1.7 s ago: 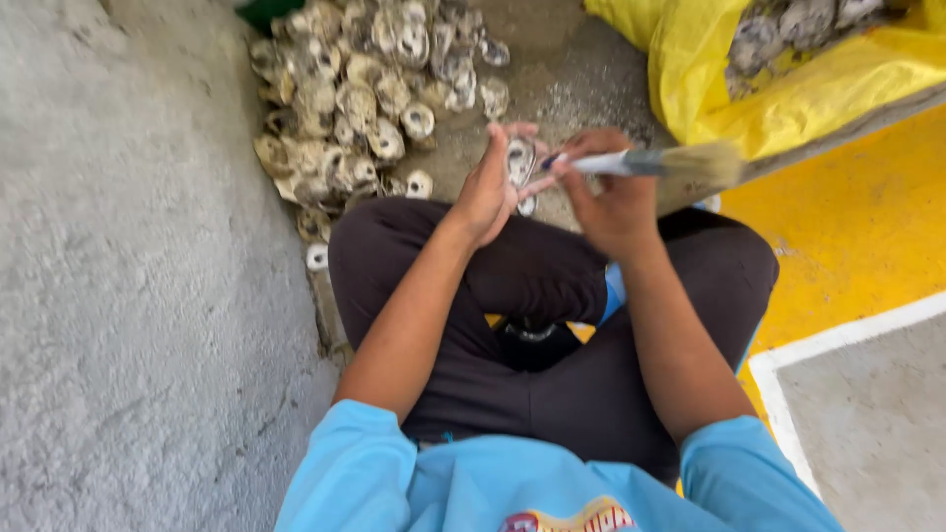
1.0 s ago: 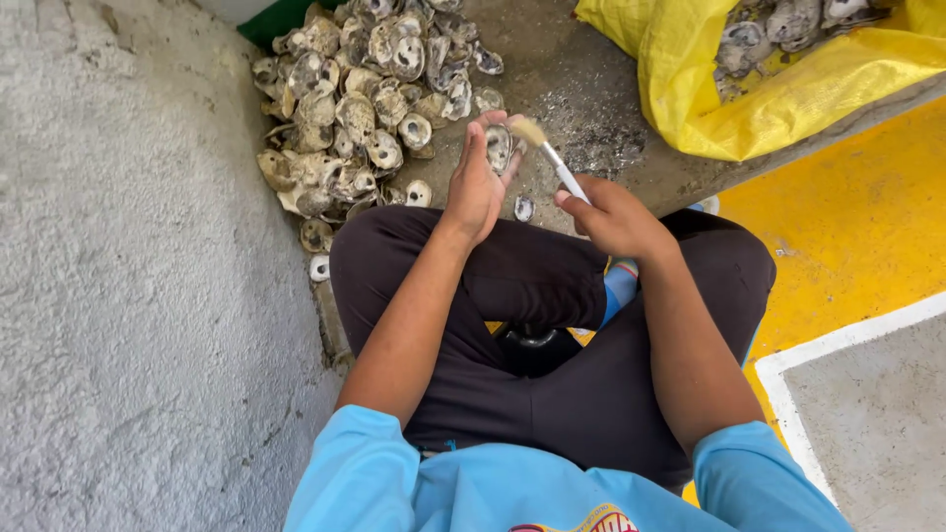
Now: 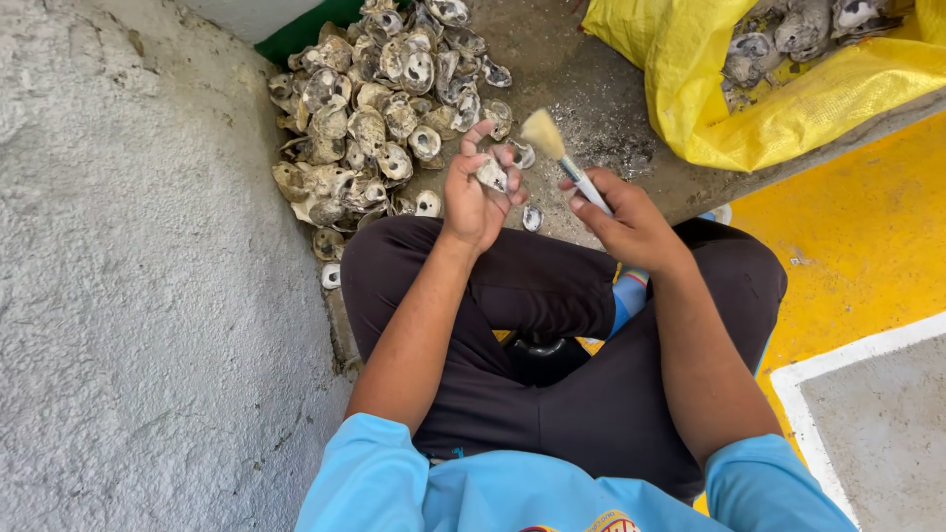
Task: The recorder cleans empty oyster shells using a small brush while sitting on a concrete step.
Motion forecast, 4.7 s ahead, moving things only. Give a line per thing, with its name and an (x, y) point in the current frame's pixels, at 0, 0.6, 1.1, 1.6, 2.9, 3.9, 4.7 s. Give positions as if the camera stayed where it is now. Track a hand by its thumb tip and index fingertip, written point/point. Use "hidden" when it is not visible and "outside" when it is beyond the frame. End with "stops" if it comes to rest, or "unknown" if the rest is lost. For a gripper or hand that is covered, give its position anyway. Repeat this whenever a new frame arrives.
small paintbrush with white and blue handle: (572, 170) (541, 204) (539, 190) (520, 177) (684, 183) (679, 170) (680, 172)
whitish oval oyster shell: (491, 173) (494, 166) (492, 175) (500, 167) (566, 162) (583, 153) (583, 150)
left hand: (481, 156)/(493, 128) (471, 137)/(507, 122) (456, 138)/(494, 112) (488, 142)/(496, 123) (582, 174)/(585, 136) (588, 179)/(596, 132) (586, 177)/(593, 133)
right hand: (573, 203)/(567, 191) (560, 217)/(551, 208) (550, 204)/(546, 199) (530, 205)/(534, 197) (736, 181)/(707, 185) (700, 165)/(689, 173) (707, 162)/(690, 179)

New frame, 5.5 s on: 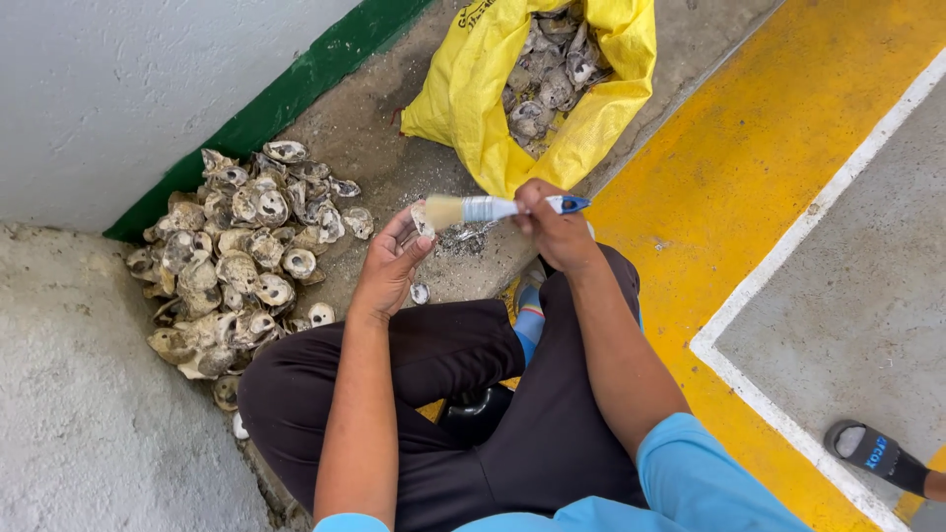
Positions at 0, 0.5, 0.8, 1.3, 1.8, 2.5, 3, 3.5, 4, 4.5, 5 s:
right hand: (518, 192)/(513, 207) (517, 195)/(513, 205) (517, 199)/(511, 207) (513, 195)/(511, 204) (501, 205)/(500, 214) (515, 197)/(512, 211) (522, 196)/(517, 203) (514, 196)/(516, 203) (506, 202)/(504, 208) (508, 205)/(507, 212) (518, 201)/(512, 210)

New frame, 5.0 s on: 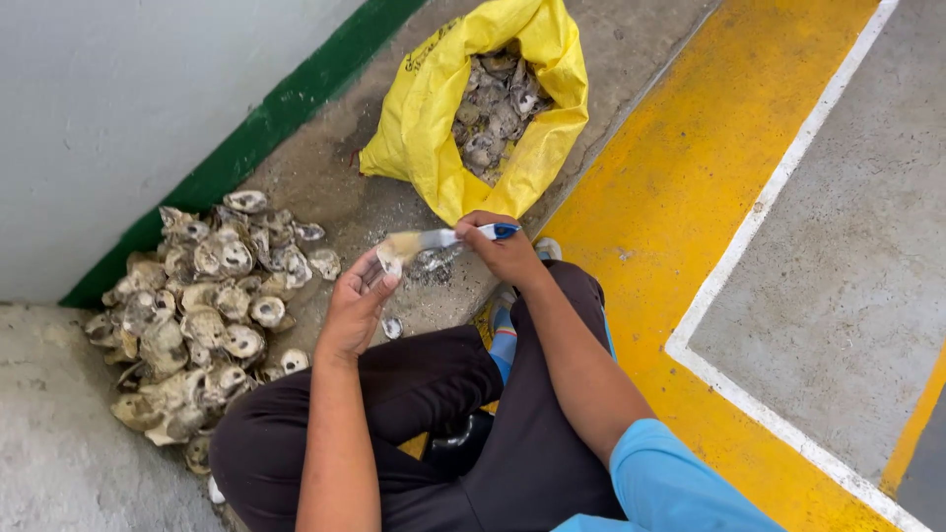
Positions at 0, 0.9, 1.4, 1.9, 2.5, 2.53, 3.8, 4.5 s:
small paintbrush with white and blue handle: (451, 236) (465, 229) (470, 227) (464, 231) (463, 226) (466, 228) (477, 214) (435, 213)
whitish oval oyster shell: (390, 259) (393, 264) (397, 266) (393, 263) (394, 262) (394, 264) (379, 264) (112, 340)
left hand: (395, 280)/(388, 247) (401, 281)/(391, 248) (399, 284)/(393, 248) (395, 284)/(389, 245) (395, 284)/(389, 248) (394, 283)/(389, 248) (376, 284)/(371, 248) (357, 326)/(321, 299)
right hand: (472, 230)/(469, 239) (467, 226)/(467, 229) (469, 224)/(472, 227) (463, 231)/(465, 234) (467, 226)/(472, 225) (474, 221)/(477, 224) (471, 214)/(476, 217) (493, 210)/(457, 212)

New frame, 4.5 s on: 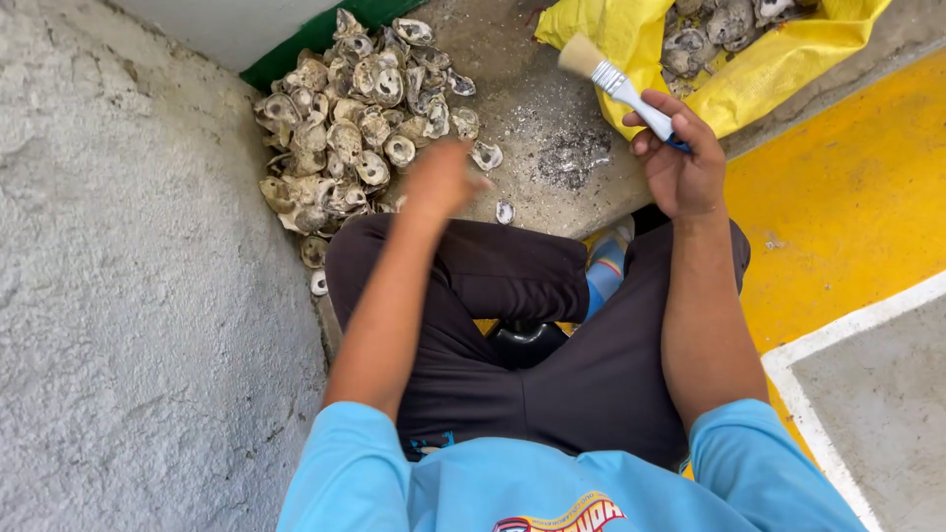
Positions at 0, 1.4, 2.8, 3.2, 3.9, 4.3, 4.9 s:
small paintbrush with white and blue handle: (624, 92) (582, 132) (613, 129) (612, 133) (592, 146) (577, 149) (574, 156)
small round grey oyster shell: hidden (500, 149) (502, 139) (505, 135) (493, 139) (467, 153) (479, 148)
left hand: (482, 184)/(458, 143) (489, 142)/(514, 124) (501, 141)/(505, 124) (504, 143)/(503, 130) (495, 143)/(495, 136) (480, 149)/(474, 145) (476, 154)/(487, 132)
right hand: (695, 113)/(648, 101) (631, 141)/(620, 131) (615, 140)/(616, 130) (612, 143)/(614, 132) (592, 156)/(592, 144) (573, 162)/(573, 150) (565, 167)/(564, 154)

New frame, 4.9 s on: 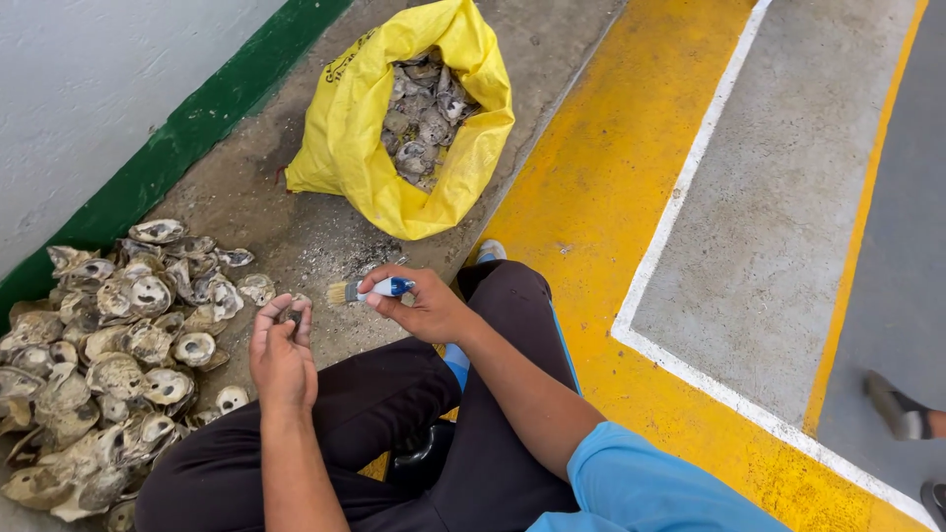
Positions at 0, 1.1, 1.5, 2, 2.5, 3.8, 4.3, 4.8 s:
small paintbrush with white and blue handle: (371, 290) (385, 291) (357, 301) (359, 314) (355, 302) (366, 292) (374, 282) (362, 292)
small round grey oyster shell: (288, 316) (169, 361) (312, 336) (310, 337) (298, 325) stops
left hand: (288, 323)/(288, 299) (125, 364)/(141, 358) (274, 314)/(307, 303) (279, 317)/(303, 291) (262, 322)/(300, 298) (262, 322)/(287, 308) stops

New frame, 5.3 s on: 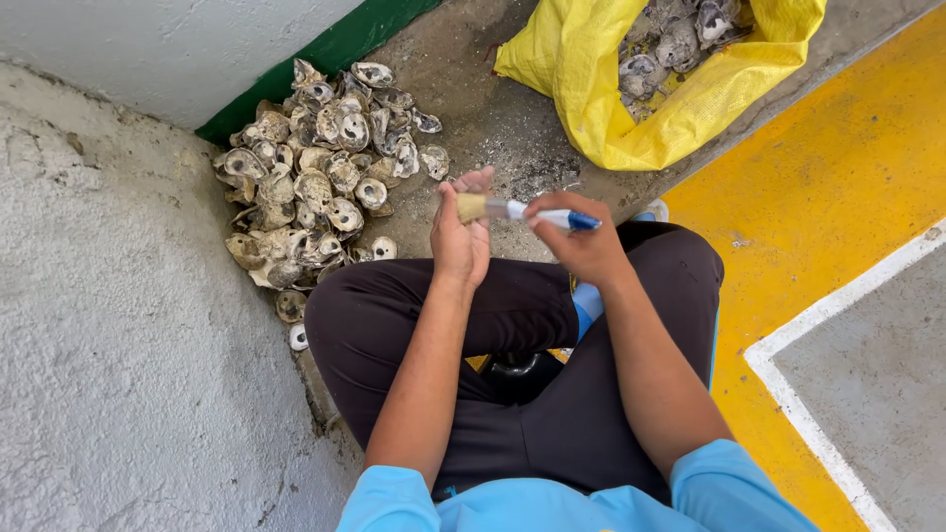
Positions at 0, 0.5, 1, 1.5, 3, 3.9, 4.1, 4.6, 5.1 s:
small paintbrush with white and blue handle: (526, 213) (540, 211) (552, 194) (565, 180) (527, 202) (559, 183) (550, 183) (553, 181) (538, 187)
right hand: (538, 222)/(535, 212) (554, 217)/(552, 207) (551, 209)/(552, 201) (561, 200)/(561, 193) (540, 216)/(538, 200) (553, 201)/(553, 190) (546, 200)/(548, 189) (544, 202)/(547, 191) (535, 212)/(537, 199)

